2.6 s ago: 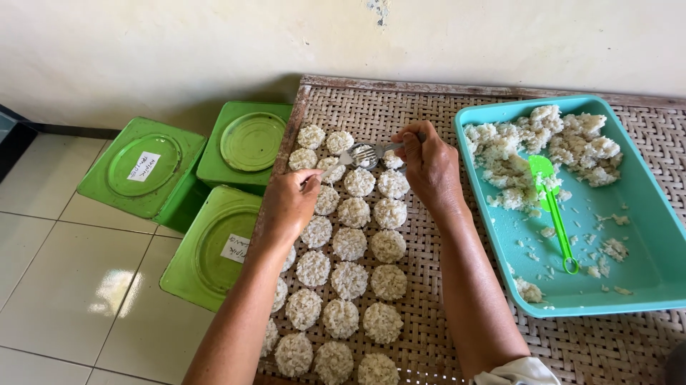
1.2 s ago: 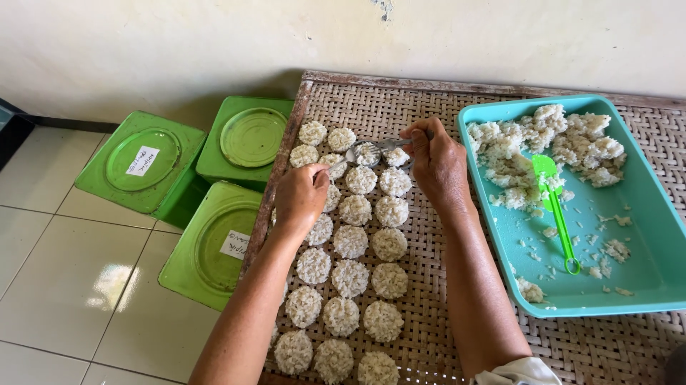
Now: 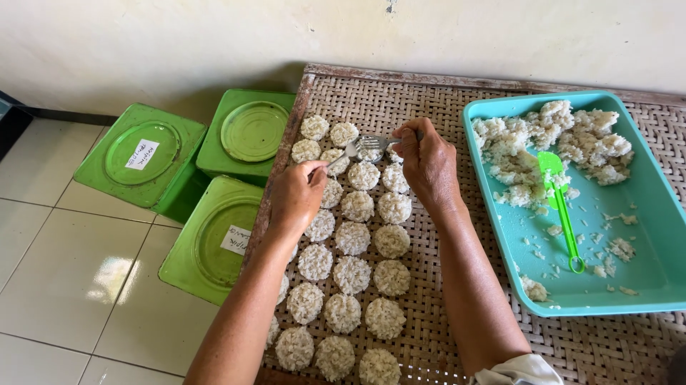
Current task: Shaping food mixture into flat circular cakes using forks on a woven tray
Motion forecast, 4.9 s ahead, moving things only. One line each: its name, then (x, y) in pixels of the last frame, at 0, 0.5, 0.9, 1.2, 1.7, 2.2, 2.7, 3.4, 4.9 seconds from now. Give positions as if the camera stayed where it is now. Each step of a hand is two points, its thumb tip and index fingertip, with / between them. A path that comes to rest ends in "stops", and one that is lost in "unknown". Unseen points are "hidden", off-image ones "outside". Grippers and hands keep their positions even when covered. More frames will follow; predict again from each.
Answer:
small silver fork: (341, 157) (353, 163) (371, 166) (378, 168) (378, 158) (380, 153) (379, 152) (387, 157) (378, 156)
large metal fork: (388, 142) (412, 134) (433, 143) (434, 141) (435, 140) (433, 146) (431, 136) (437, 144) (437, 135)
left hand: (321, 173)/(326, 167) (334, 174)/(338, 168) (352, 181)/(357, 178) (361, 183)/(364, 179) (359, 171)/(363, 167) (363, 166)/(366, 161) (360, 164)/(364, 158) (368, 167)/(370, 162) (358, 170)/(363, 165)
right hand: (408, 127)/(401, 134) (442, 119)/(431, 126) (471, 121)/(457, 128) (468, 120)/(455, 127) (462, 119)/(451, 128) (454, 123)/(443, 131) (454, 119)/(443, 125) (459, 119)/(448, 131) (455, 123)/(445, 127)

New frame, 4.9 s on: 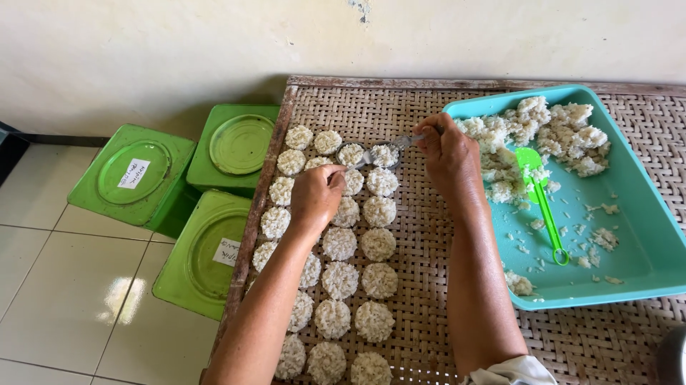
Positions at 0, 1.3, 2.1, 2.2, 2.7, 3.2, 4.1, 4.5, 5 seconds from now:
small silver fork: (358, 164) (371, 171) (484, 194) (486, 193) (433, 166) (326, 170) (354, 167) (475, 198) (501, 254)
large metal fork: (411, 140) (440, 136) (552, 197) (550, 195) (526, 168) (376, 155) (429, 164) (633, 269) (604, 273)
left hand: (339, 178)/(344, 174) (349, 188)/(354, 183) (465, 203)/(466, 198) (466, 203)/(467, 198) (410, 179)/(413, 171) (311, 185)/(317, 179) (334, 184)/(342, 175) (448, 209)/(447, 200) (478, 252)/(478, 247)
right hand: (426, 127)/(418, 132) (464, 125)/(455, 124) (591, 196)/(572, 196) (599, 200)/(579, 197) (581, 173)/(561, 170) (401, 152)/(391, 156) (455, 164)/(444, 159) outside/(680, 272) (673, 262)/(627, 267)

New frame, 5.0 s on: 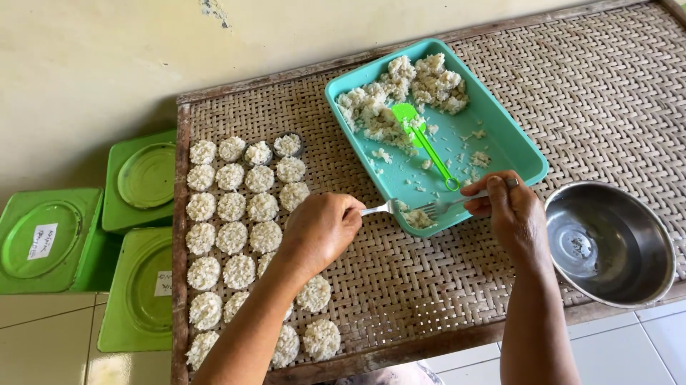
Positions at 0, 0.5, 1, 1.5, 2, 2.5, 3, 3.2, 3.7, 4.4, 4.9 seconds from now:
small silver fork: (376, 210) (377, 212) (381, 211) (262, 149) (247, 157) (252, 159) (263, 158) (263, 160) (253, 161) (251, 168) (262, 162)
large metal fork: (459, 201) (453, 203) (460, 196) (345, 133) (286, 137) (296, 133) (294, 138) (294, 138) (294, 139) (294, 139) (300, 138)
left hand: (355, 213)/(360, 210) (352, 218)/(359, 216) (356, 216)/(363, 211) (240, 168)/(249, 161) (234, 175)/(241, 167) (239, 176)/(246, 171) (248, 173)/(255, 167) (247, 174)/(252, 168) (237, 179)/(244, 172) (235, 185)/(242, 180) (245, 179)/(249, 173)
right hand: (496, 176)/(472, 191) (494, 179)/(473, 192) (512, 174)/(497, 184) (395, 124)/(377, 124) (306, 141)/(299, 143) (328, 139)/(317, 138) (318, 141)/(310, 144) (319, 141)/(311, 142) (324, 140)/(315, 142) (320, 139)/(314, 141) (326, 137)/(319, 138)

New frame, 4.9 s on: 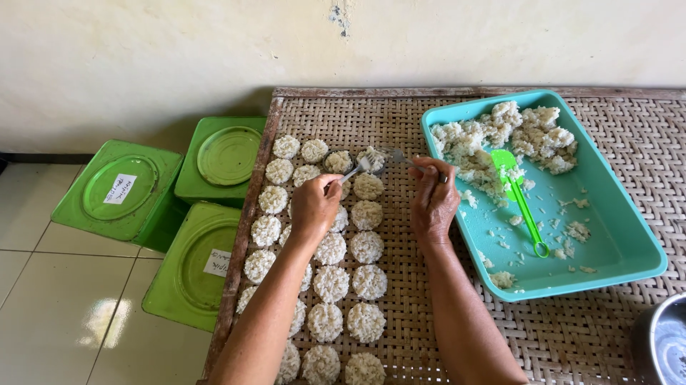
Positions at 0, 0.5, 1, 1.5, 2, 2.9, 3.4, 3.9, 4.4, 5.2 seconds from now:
small silver fork: (354, 172) (339, 170) (342, 169) (346, 173) (347, 170) (347, 175) (354, 177) (339, 173) (335, 168) (323, 168)
large metal fork: (404, 159) (397, 166) (396, 155) (404, 156) (393, 153) (401, 166) (405, 164) (405, 163) (394, 163) (390, 156)
left hand: (334, 185)/(337, 179) (321, 183)/(326, 178) (325, 184)/(329, 179) (330, 187)/(334, 181) (330, 181)/(334, 178) (328, 190)/(333, 185) (335, 191)/(339, 186) (321, 186)/(326, 180) (318, 185)/(322, 179) (304, 183)/(308, 177)
right hand: (434, 166)/(424, 164) (429, 166)/(417, 166) (423, 164)/(414, 164) (432, 163)/(422, 163) (415, 164)/(407, 163) (430, 162)/(418, 164) (437, 160)/(422, 160) (440, 161)/(427, 159) (423, 163)/(412, 163) (415, 162)/(405, 163)

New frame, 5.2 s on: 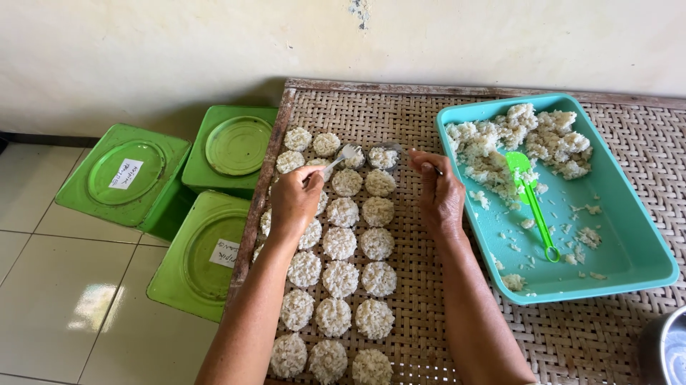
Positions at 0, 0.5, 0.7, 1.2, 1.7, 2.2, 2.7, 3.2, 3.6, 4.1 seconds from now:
small silver fork: (336, 161) (318, 164) (321, 169) (323, 167) (319, 165) (322, 164) (324, 168) (319, 177) (320, 179) (317, 170)
large metal fork: (404, 153) (376, 159) (372, 155) (372, 155) (370, 152) (371, 151) (377, 153) (384, 151) (378, 162) (375, 151)
left hand: (316, 176)/(320, 170) (301, 185)/(307, 178) (302, 185)/(308, 179) (306, 182)/(311, 177) (300, 181)/(306, 175) (303, 179)/(308, 173) (300, 185)/(307, 178) stops
right hand: (429, 160)/(419, 161) (406, 167)/(396, 168) (409, 161)/(396, 161) (400, 157)/(390, 157) (404, 153)/(391, 156) (396, 156)/(388, 159) (407, 153)/(395, 155) (419, 148)/(406, 150) (406, 153)/(394, 159) (408, 150)/(396, 153)

